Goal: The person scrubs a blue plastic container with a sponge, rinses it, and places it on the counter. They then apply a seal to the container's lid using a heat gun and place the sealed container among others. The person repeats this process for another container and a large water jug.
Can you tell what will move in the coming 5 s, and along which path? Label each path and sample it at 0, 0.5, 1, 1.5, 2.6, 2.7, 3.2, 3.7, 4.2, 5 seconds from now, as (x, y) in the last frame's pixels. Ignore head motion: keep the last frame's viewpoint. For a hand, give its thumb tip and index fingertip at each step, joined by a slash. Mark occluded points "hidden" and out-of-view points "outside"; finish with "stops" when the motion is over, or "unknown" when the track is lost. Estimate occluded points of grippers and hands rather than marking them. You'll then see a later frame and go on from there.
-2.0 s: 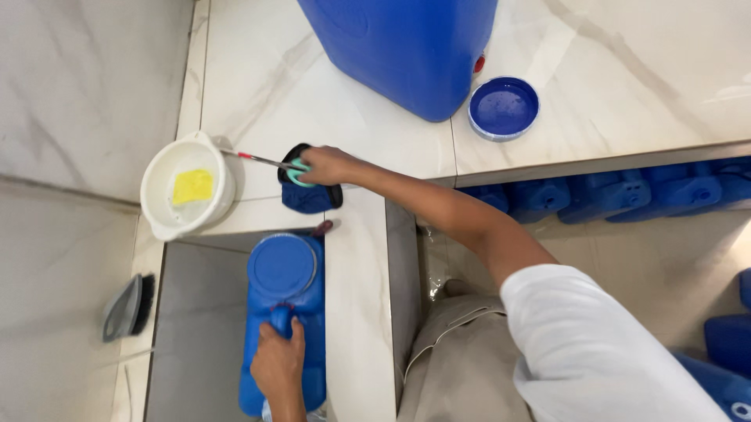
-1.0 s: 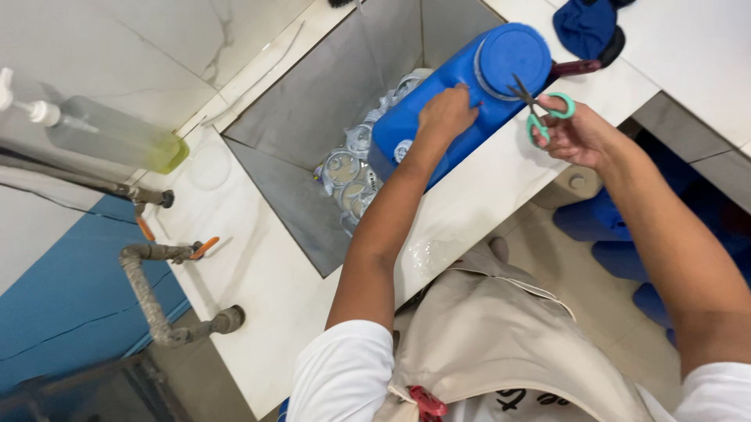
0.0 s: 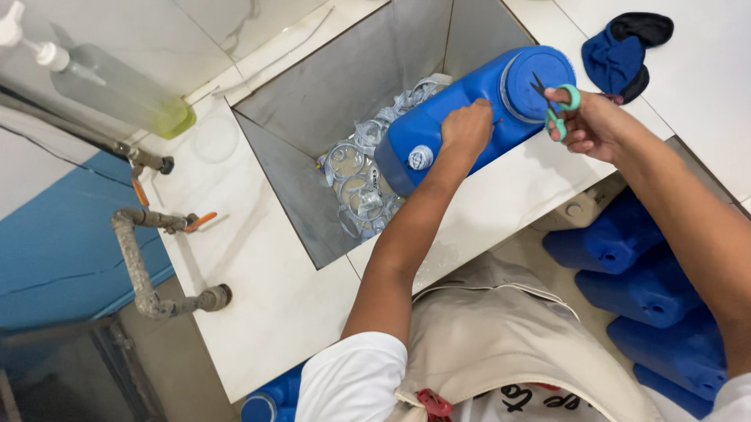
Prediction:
scissors with mint green handles: (553, 104) (582, 95) (553, 84) (568, 49) (511, 53) (503, 57) (483, 54) (351, 109) (491, 26) (489, 66)
blue container with light blue lid: (472, 122) (467, 121) (448, 125) (443, 136) (444, 135) (441, 138) (437, 140) (439, 137) (432, 124) (435, 141)
left hand: (493, 123)/(481, 110) (475, 133)/(462, 120) (455, 138)/(443, 128) (446, 145)/(432, 135) (444, 154)/(429, 144) (441, 158)/(425, 148) (435, 162)/(419, 154) (442, 156)/(427, 143) (426, 137)/(409, 132) (432, 158)/(417, 152)
right hand: (542, 93)/(554, 123) (592, 73)/(573, 111) (564, 69)/(535, 100) (552, 45)/(546, 67) (511, 69)/(510, 47) (509, 74)/(508, 53) (489, 73)/(493, 53) (369, 112)/(362, 95) (499, 45)/(508, 24) (507, 78)/(505, 63)

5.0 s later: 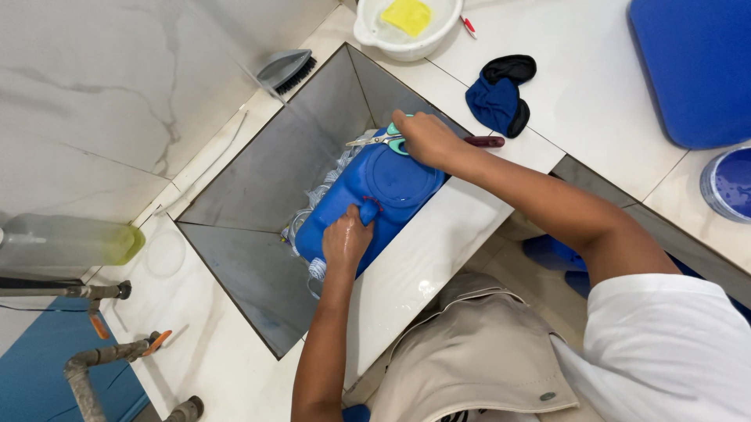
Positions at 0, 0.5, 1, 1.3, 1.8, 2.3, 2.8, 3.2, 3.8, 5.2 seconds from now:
scissors with mint green handles: (385, 138) (416, 108) (534, 132) (552, 136) stops
blue container with light blue lid: (367, 205) (369, 202) (393, 186) stops
dark blue lid with white seal: (730, 184) (730, 184) (730, 184) (742, 182) (715, 181) (633, 119) outside outside outside outside
left hand: (371, 219)/(356, 218) (372, 215)/(355, 211) (467, 188)/(463, 172) (609, 181)/(609, 172) (713, 137)/(736, 166) (580, 100)/(635, 92) outside outside outside outside
right hand: (411, 137)/(404, 126) (421, 118)/(434, 101) (526, 138)/(539, 136) (711, 150)/(713, 151) outside/(741, 178) outside outside outside outside outside

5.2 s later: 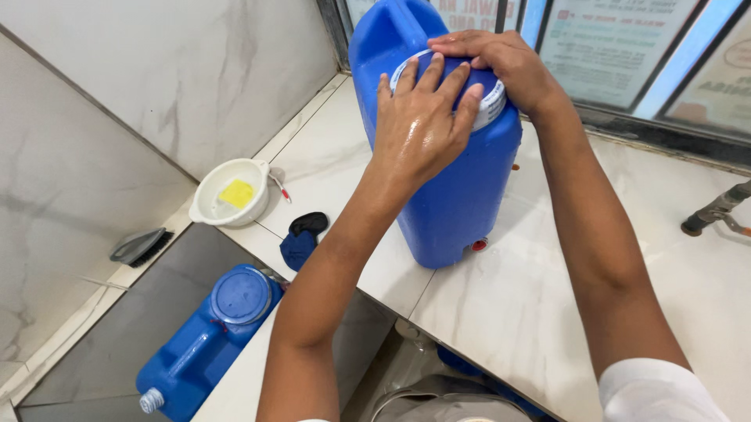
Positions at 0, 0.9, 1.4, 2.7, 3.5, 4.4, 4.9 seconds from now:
deep blue container with red tap: (446, 152) (446, 152) (446, 152) (467, 297) outside outside outside
dark blue lid with white seal: (452, 88) (447, 81) (455, 84) (457, 140) outside outside outside
left hand: (457, 91)/(451, 64) (413, 73)/(411, 32) (408, 78)/(415, 49) unknown
right hand: (483, 67)/(449, 52) (494, 48)/(487, 39) (497, 49)/(481, 53) (510, 321)/(481, 304) outside outside outside

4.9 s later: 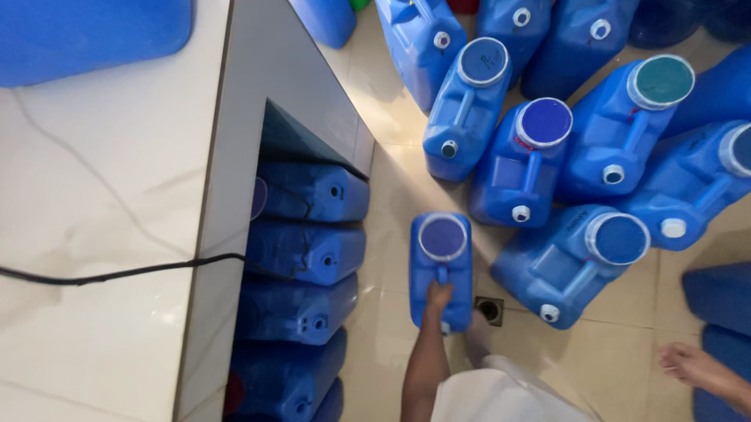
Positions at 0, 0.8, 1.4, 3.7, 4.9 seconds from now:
deep blue container with red tap: (441, 272) (443, 232) stops
dark blue lid with white seal: (442, 237) (443, 196) stops
left hand: (458, 275)/(451, 279) outside outside unknown
right hand: (647, 337)/(644, 345) (378, 312)/(368, 305) outside outside outside

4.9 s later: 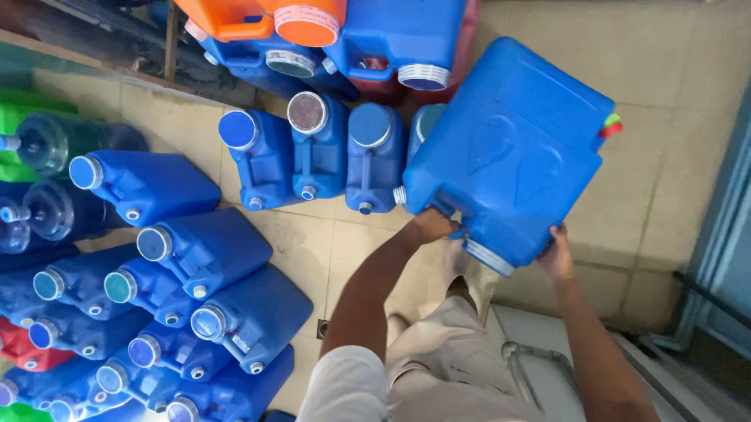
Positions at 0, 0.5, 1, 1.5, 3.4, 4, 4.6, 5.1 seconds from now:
blue container with light blue lid: (507, 152) (487, 157) hidden hidden (489, 200) stops
blue container with white-rimmed blue lid: (147, 185) (147, 185) (124, 198) (136, 200) stops
round translucent blue water jug: (65, 209) (65, 209) (65, 209) (65, 209) outside (463, 330) (455, 314) (443, 321)
round translucent blue water jug: (68, 143) (68, 143) (68, 143) (68, 143) outside (431, 400) (446, 384) (436, 390)
left hand: (465, 232)/(456, 232) (380, 183)/(386, 173) (95, 240)/(94, 231) (11, 267)/outside outside (451, 357)/(481, 358) (453, 345)/(490, 346) outside
right hand: (554, 219)/(549, 204) (535, 127)/(570, 94) (244, 112)/(249, 102) (41, 145)/(44, 141) outside (418, 421)/outside (426, 407)/outside outside

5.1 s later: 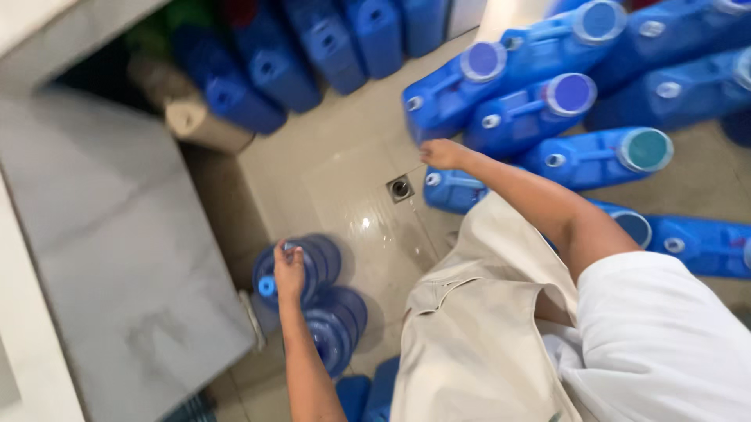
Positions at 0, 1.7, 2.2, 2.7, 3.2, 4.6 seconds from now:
round translucent blue water jug: outside outside outside outside (432, 113) hidden
left hand: (301, 240)/(281, 230) (707, 102)/(706, 66) (722, 114)/(703, 80) outside (478, 91)/(438, 55) unknown

